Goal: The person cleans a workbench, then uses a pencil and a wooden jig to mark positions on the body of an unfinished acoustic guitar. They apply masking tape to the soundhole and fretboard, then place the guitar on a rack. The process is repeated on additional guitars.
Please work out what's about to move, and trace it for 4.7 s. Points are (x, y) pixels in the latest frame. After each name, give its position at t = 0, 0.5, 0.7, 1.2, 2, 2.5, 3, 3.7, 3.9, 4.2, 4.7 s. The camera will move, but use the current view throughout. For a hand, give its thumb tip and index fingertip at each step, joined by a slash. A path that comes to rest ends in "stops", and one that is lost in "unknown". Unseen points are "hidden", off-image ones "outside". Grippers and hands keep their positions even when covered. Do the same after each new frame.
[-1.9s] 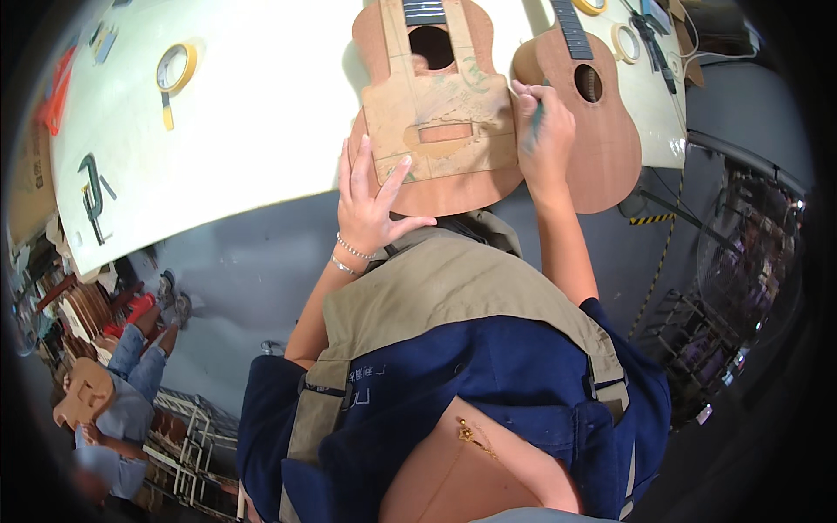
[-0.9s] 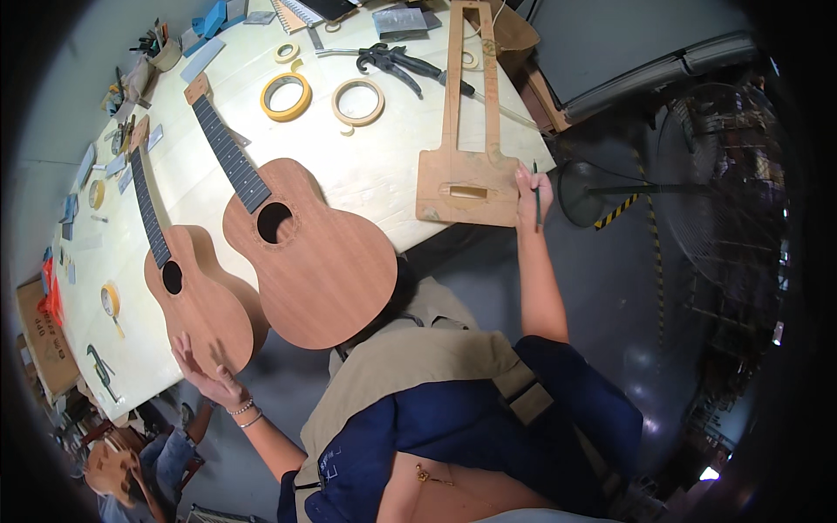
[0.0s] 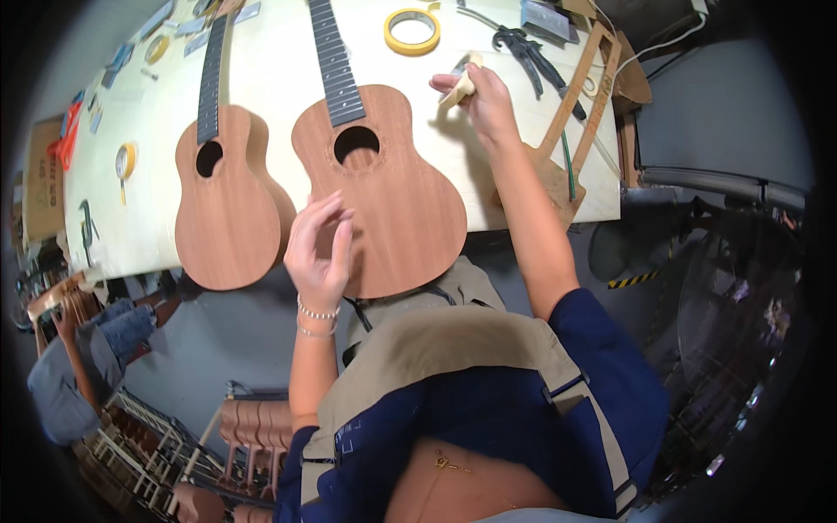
larger wooden guitar: (357, 148) (357, 148) (357, 148) (357, 148) (357, 148) (357, 148) (371, 147) (452, 97) (434, 103) (347, 115) (357, 133)
cream masking tape roll: (460, 82) (477, 180) (454, 218) (480, 204) (464, 215) (482, 216) (508, 208) (523, 201) (527, 199) (453, 199) (479, 165)
flat metal knife blade: hidden hidden hidden hidden hidden hidden hidden (344, 123) (267, 113) (302, 237) (282, 231)
left hand: (345, 221)/(338, 202) (414, 209)/(405, 209) (392, 245)/(383, 246) (355, 231)/(342, 233) (286, 95)/(283, 96) (286, 120)/(280, 114) (315, 187)/(314, 183) (346, 133)/(339, 125) (295, 139)/(296, 147) (314, 249)/(313, 254) (296, 240)/(303, 241)
right hand: (466, 67)/(460, 66) (422, 205)/(432, 179) (474, 235)/(467, 190) (435, 204)/(420, 181) (427, 215)/(416, 195) (438, 215)/(423, 200) (462, 208)/(446, 196) (478, 195)/(475, 183) (450, 202)/(448, 189) (412, 200)/(405, 185) (432, 174)/(425, 153)

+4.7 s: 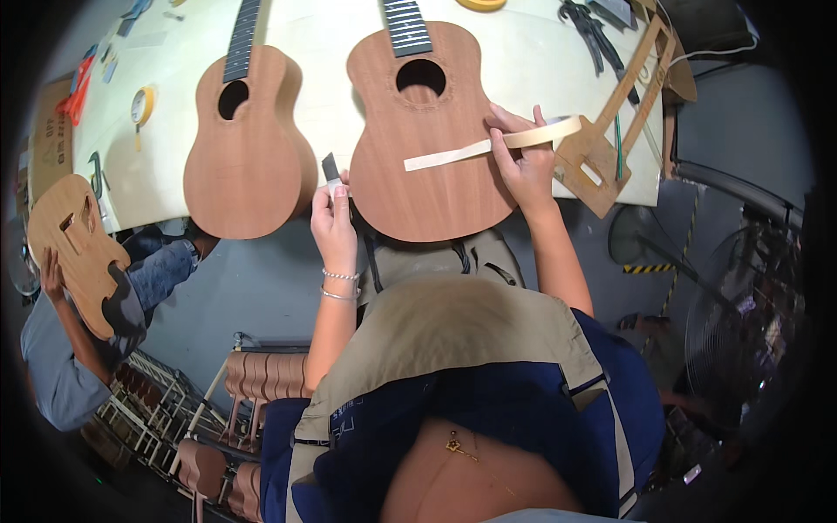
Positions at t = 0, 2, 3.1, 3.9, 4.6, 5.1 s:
cream masking tape roll: (543, 132) (563, 167) (278, 195) (336, 248) (339, 224) (330, 196)
flat metal knife blade: (332, 177) (152, 167) (177, 166) stops
left hand: (341, 188)/(348, 190) (147, 165)/(151, 162) (246, 196)/(242, 196) (283, 211)/(308, 198) (295, 191)/(295, 189) (269, 187)/(266, 192)
right hand: (496, 133)/(492, 111) (501, 173)/(514, 147) (225, 215)/(257, 169) (260, 260)/(313, 229) (315, 260)/(331, 221) (287, 232)/(307, 199)

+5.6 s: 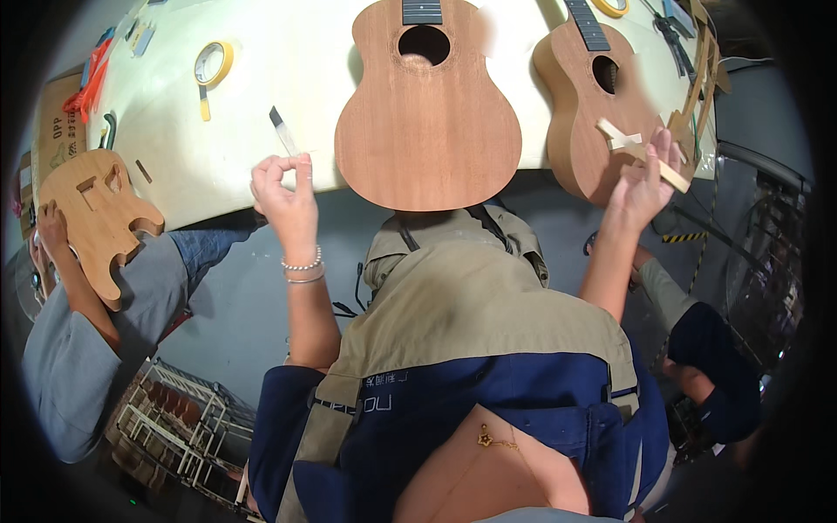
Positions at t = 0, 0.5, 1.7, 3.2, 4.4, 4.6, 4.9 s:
smaller wooden guitar: (424, 47) (424, 47) (424, 47) (424, 47) (263, 77) (246, 121) (287, 140)
larger wooden guitar: (605, 75) (605, 75) (605, 75) (605, 75) outside outside outside
cream masking tape roll: (658, 165) (579, 150) (537, 135) (486, 217) (658, 53) stops
flat metal knife blade: (282, 132) (282, 132) (282, 132) (452, 135) (327, 45) stops
left hand: (306, 159)/(299, 167) (481, 165)/(457, 151) (388, 126)/(372, 109) (446, 135)/(428, 138) (272, 67)/(247, 4) (315, 136)/(339, 77) (368, 145)/(400, 104)
right hand: (646, 144)/(666, 137) (599, 174)/(618, 132) (500, 128)/(489, 102) (465, 156)/(457, 142) outside (556, 26)/(558, 0) (592, 7)/outside

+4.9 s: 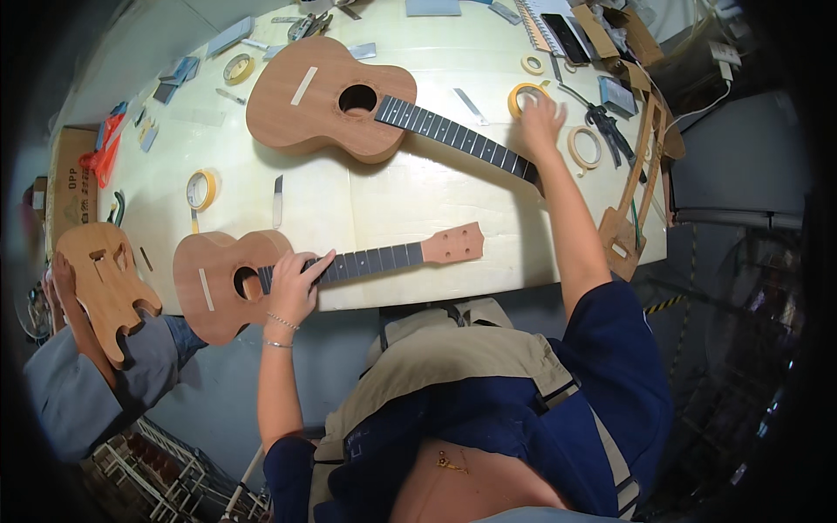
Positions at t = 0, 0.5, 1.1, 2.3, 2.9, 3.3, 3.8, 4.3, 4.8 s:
yellow masking tape roll: (527, 101) (463, 200) (468, 252) (497, 237) (498, 234) (493, 226) (491, 224) (490, 225) (462, 240)
flat metal knife blade: (277, 201) (277, 201) (277, 201) (277, 201) (286, 175) (273, 206) (408, 243) (413, 243) (406, 262)
left hand: (310, 284)/(331, 254) (385, 248)/(363, 215) (258, 281)/(256, 280) (296, 285)/(262, 259) (286, 180)/(277, 185) (291, 202)/(281, 206) (414, 262)/(395, 233) (420, 256)/(404, 227) (400, 274)/(396, 252)
right hand: (518, 117)/(526, 104) (506, 199)/(503, 164) (553, 234)/(544, 201) (474, 231)/(524, 205) (474, 223)/(491, 208) (464, 214)/(475, 200) (459, 217)/(470, 197) (459, 217)/(467, 197) (443, 244)/(468, 210)

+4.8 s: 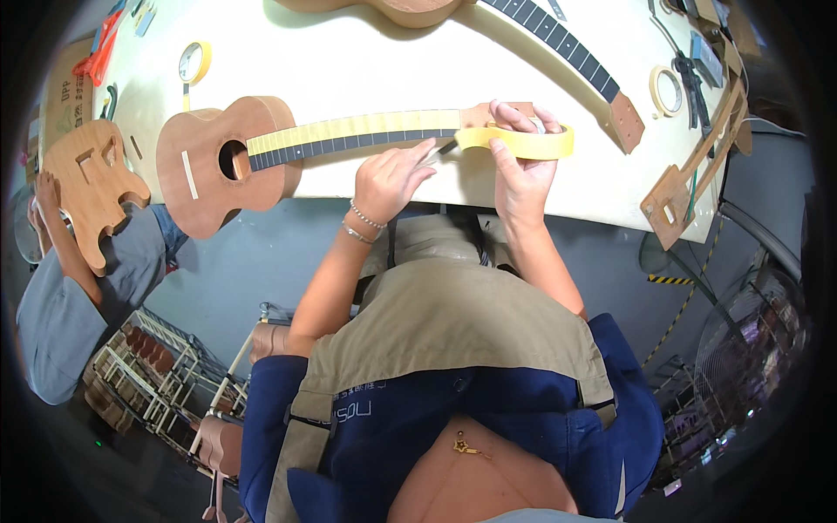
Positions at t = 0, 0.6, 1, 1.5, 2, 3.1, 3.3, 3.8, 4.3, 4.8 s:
yellow masking tape roll: (534, 141) (578, 134) (556, 139) (576, 140) (562, 136) (552, 130) (551, 129) (614, 135) (638, 129) (680, 149)
flat metal knife blade: (437, 153) (423, 161) (423, 161) (423, 161) (423, 161) (449, 124) (450, 124) (466, 88) (463, 74) (459, 61)
left hand: (426, 166)/(427, 138) (265, 170)/(260, 173) (268, 157)/(262, 150) (257, 154)/(223, 138) (302, 183)/(250, 151) (457, 144)/(437, 106) (458, 144)/(440, 107) (455, 101)/(461, 70) (509, 43)/(507, 44) outside
right hand: (493, 140)/(533, 106) (642, 147)/(621, 100) (535, 120)/(582, 81) (536, 123)/(591, 97) (518, 116)/(585, 96) (504, 115)/(524, 93) (504, 116)/(519, 94) (576, 120)/(612, 96) (665, 167)/(665, 134) (642, 127)/(686, 144)

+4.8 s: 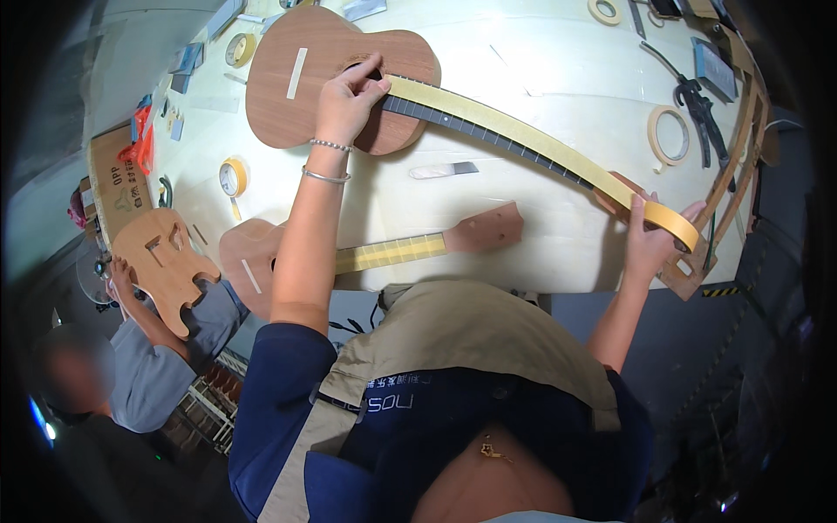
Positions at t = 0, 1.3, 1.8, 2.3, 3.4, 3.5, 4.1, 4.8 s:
yellow masking tape roll: (670, 226) (649, 221) (643, 215) (643, 218) (657, 224) (654, 221) (650, 226) (645, 221)
flat metal knife blade: (445, 170) (445, 170) (530, 169) (575, 173) (482, 187) stops
left hand: (389, 80)/(374, 58) (570, 230)/(591, 189) (514, 184)/(511, 166) (576, 196)/(577, 157) (390, 94)/(381, 87) (391, 93)/(383, 86) (392, 94)/(376, 72) (457, 157)/(432, 93)
right hand: (639, 195)/(693, 198) (625, 186)/(637, 182) (618, 182)/(625, 177) (618, 184)/(634, 170) (638, 200)/(687, 186) (631, 195)/(682, 182) (634, 196)/(684, 205) (617, 185)/(678, 198)

